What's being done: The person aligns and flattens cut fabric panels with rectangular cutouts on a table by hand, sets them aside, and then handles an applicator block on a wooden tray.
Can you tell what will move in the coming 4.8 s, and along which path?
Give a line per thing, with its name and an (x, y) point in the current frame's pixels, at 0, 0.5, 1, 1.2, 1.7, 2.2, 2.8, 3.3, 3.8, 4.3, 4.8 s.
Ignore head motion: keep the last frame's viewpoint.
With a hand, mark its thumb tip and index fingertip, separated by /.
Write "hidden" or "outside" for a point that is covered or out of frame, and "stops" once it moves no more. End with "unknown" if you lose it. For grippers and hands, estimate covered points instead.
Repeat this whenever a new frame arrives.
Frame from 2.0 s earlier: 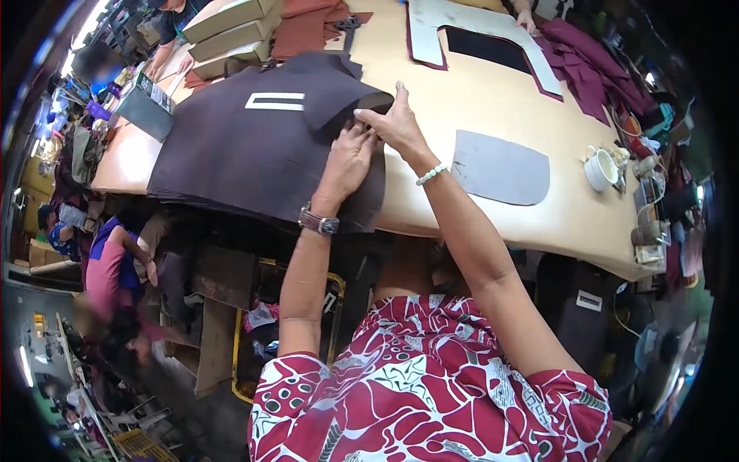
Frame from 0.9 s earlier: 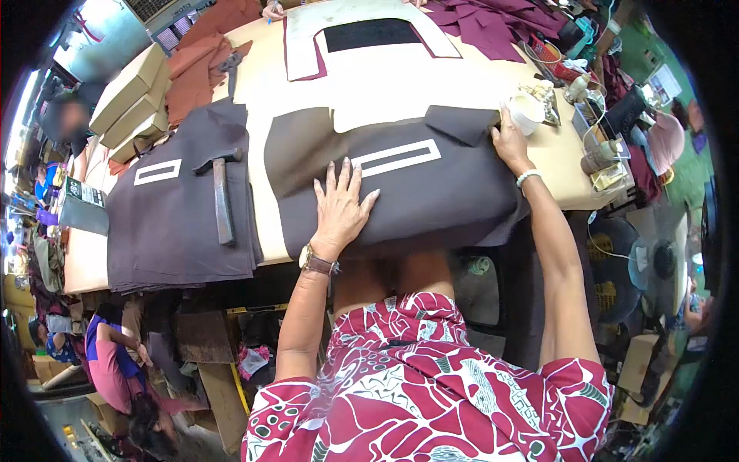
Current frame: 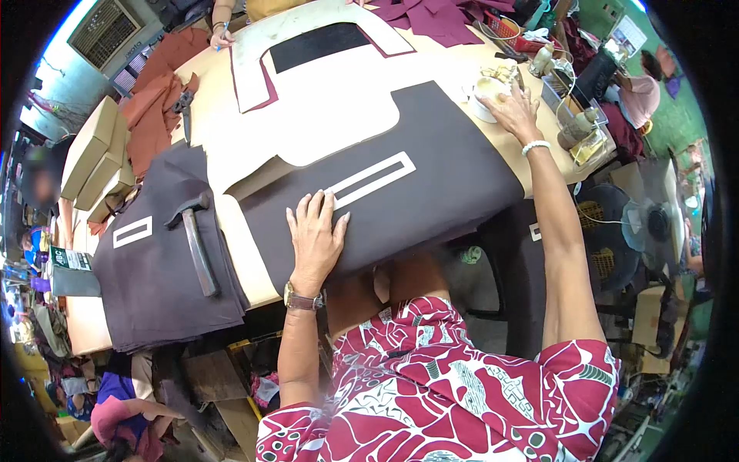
left hand: (345, 217)/(329, 193) (343, 213)/(326, 186) (347, 214)/(328, 188) (347, 214)/(328, 188) (306, 224)/(284, 204) (288, 231)/(271, 213) stops
right hand: (481, 103)/(501, 97) (500, 117)/(485, 104) (425, 176)/(405, 156) (424, 173)/(411, 149) (424, 176)/(405, 145) (377, 198)/(359, 167) (349, 207)/(326, 185) (406, 183)/(395, 157) (373, 195)/(359, 165) (366, 206)/(333, 200) (385, 200)/(372, 173)

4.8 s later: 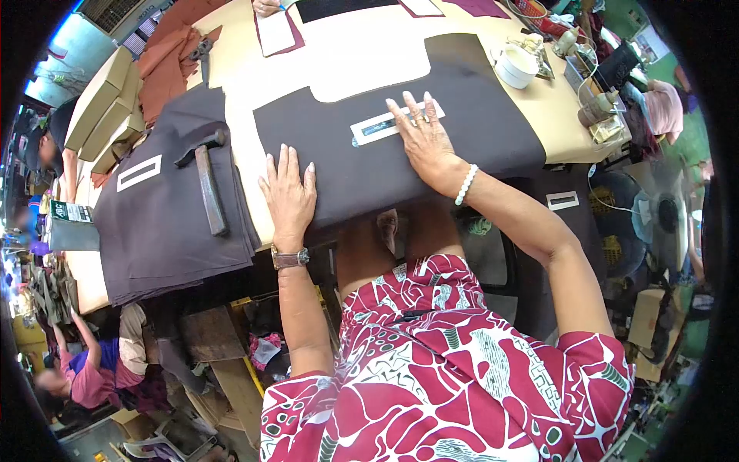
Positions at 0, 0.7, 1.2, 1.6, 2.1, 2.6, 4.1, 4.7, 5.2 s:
dark brown panel with rectangular cutout: (400, 155) (403, 154) (405, 142) (432, 187) (535, 323) (559, 289) (550, 262) stops
right hand: (413, 145)/(401, 118) (487, 98)/(497, 66) (501, 86)/(525, 62) (532, 144)/(548, 126) (603, 330)/(615, 317) (616, 259)/(625, 250) (572, 314)/(578, 320) (576, 304)/(590, 305) (565, 306)/(582, 305)

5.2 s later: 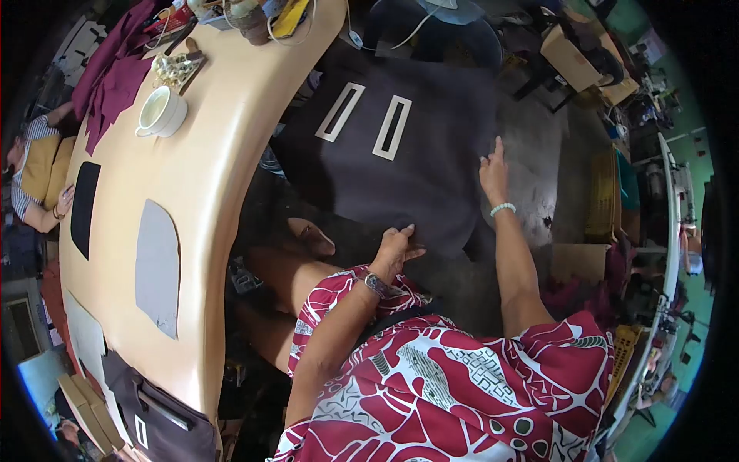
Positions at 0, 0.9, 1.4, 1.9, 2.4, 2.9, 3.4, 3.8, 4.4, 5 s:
dark brown panel with rectangular cutout: (418, 148) (395, 150) stops
dark brown panel with rectangular cutout: (165, 430) (165, 430) (165, 430) (165, 430) (174, 435) (167, 444) (167, 412) (199, 317) (196, 266) (194, 264)
hammer: (159, 409) (159, 409) (152, 406) (158, 403) (148, 389) (161, 415) stops
left hand: (411, 222)/(409, 230) (175, 414)/(165, 413) (158, 416)/(155, 419) (172, 428)/(160, 424) (159, 407)/(151, 403) outside/(146, 450) (143, 384)/(135, 369) (176, 328)/(151, 321) (162, 313)/(141, 309) (116, 305)/(106, 299)
right hand: (485, 158)/(501, 138) (179, 341)/(140, 325) (173, 381)/(144, 381) (160, 415)/(124, 389) (144, 403)/(111, 368) (161, 430)/(132, 397) (116, 358)/(94, 324) (150, 194)/(134, 155) (170, 134)/(145, 102) (180, 182)/(162, 142)

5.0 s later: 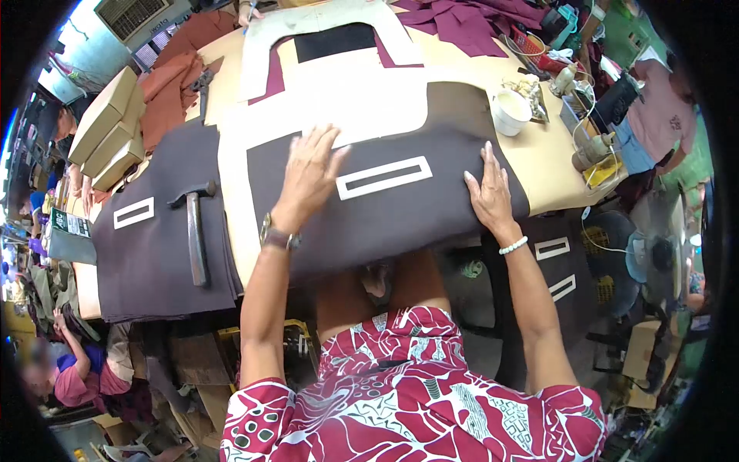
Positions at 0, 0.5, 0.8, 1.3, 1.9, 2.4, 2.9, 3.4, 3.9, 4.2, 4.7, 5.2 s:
dark brown panel with rectangular cutout: (389, 208) (389, 207) (392, 218) (397, 218) (394, 215) (404, 212) (396, 209) stops
left hand: (348, 154)/(337, 135) (364, 163)/(354, 148) (344, 189)/(334, 162) (336, 173)/(324, 167) (320, 160)/(314, 150) (358, 210)/(340, 159) (359, 220)/(340, 170) (358, 214)/(341, 168) (359, 216)/(340, 167) (352, 214)/(331, 169) (292, 231)/(263, 203) (299, 224)/(270, 209)
right hand: (468, 174)/(489, 144) (465, 175)/(488, 144) (465, 178)/(485, 145) (471, 177)/(496, 146) (474, 176)/(500, 146) (508, 128)/(529, 108) (527, 121)/(528, 112) (461, 169)/(436, 151) (441, 190)/(437, 162) (444, 185)/(437, 155) (402, 197)/(388, 169) (391, 206)/(355, 187)

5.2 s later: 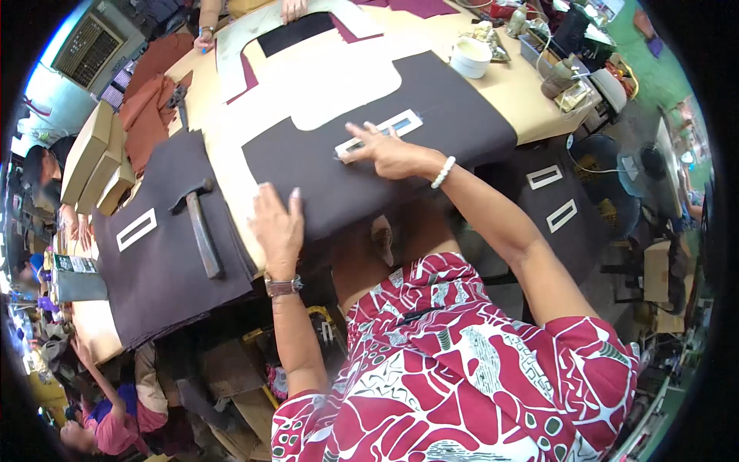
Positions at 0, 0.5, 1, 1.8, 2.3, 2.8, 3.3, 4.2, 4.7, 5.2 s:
dark brown panel with rectangular cutout: (387, 162) (384, 162) (529, 225) (572, 266) (577, 261) stops
dark brown panel with rectangular cutout: (164, 254) (164, 254) (164, 254) (164, 254) (164, 254) (164, 254) (164, 254) (164, 254) (161, 263) (143, 271)
hammer: (200, 229) (200, 229) (200, 229) (200, 229) (200, 229) (200, 229) (193, 221) (206, 205) (232, 186) (199, 223)
left hand: (298, 193)/(268, 187) (252, 152)/(233, 126) (435, 201)/(439, 173) (500, 289)/(513, 257) (497, 294)/(490, 256) (395, 169)/(387, 145) (204, 232)/(186, 232) (192, 237)/(181, 227) (199, 225)/(195, 215) (135, 246)/(139, 228)
right hand: (380, 157)/(343, 149) (455, 83)/(466, 56) (576, 214)/(588, 202) (596, 229)/(605, 214) (577, 223)/(595, 210) (501, 132)/(528, 113) (364, 153)/(367, 114) (201, 199)/(224, 145) (226, 178)/(258, 127) (189, 211)/(207, 166)

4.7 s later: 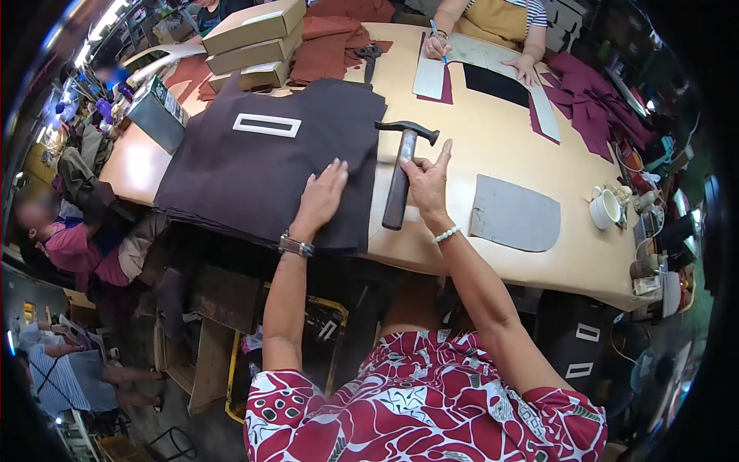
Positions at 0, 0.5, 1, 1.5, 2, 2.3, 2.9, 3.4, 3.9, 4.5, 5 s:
dark brown panel with rectangular cutout: (263, 171) (242, 164) (328, 204) (447, 239) (482, 239) (465, 245) (501, 253) (500, 247) stops
hammer: (402, 171) (347, 174) (350, 177) stops
left hand: (343, 175)/(341, 163) (273, 140)/(286, 128) (439, 203)/(440, 194) (548, 274)/(548, 259) (488, 250)/(476, 215) (452, 246)/(441, 210) (492, 267)/(490, 238) (481, 246)/(484, 224) stops
right hand: (403, 161)/(451, 145) (345, 157)/(385, 136) (449, 159)/(481, 135) (557, 229)/(574, 212) (575, 212)/(593, 196) (566, 225)/(586, 209) (590, 220)/(603, 198) (586, 230)/(599, 208) (599, 206)/(611, 208) (612, 228)/(608, 212) (543, 244)/(538, 218)

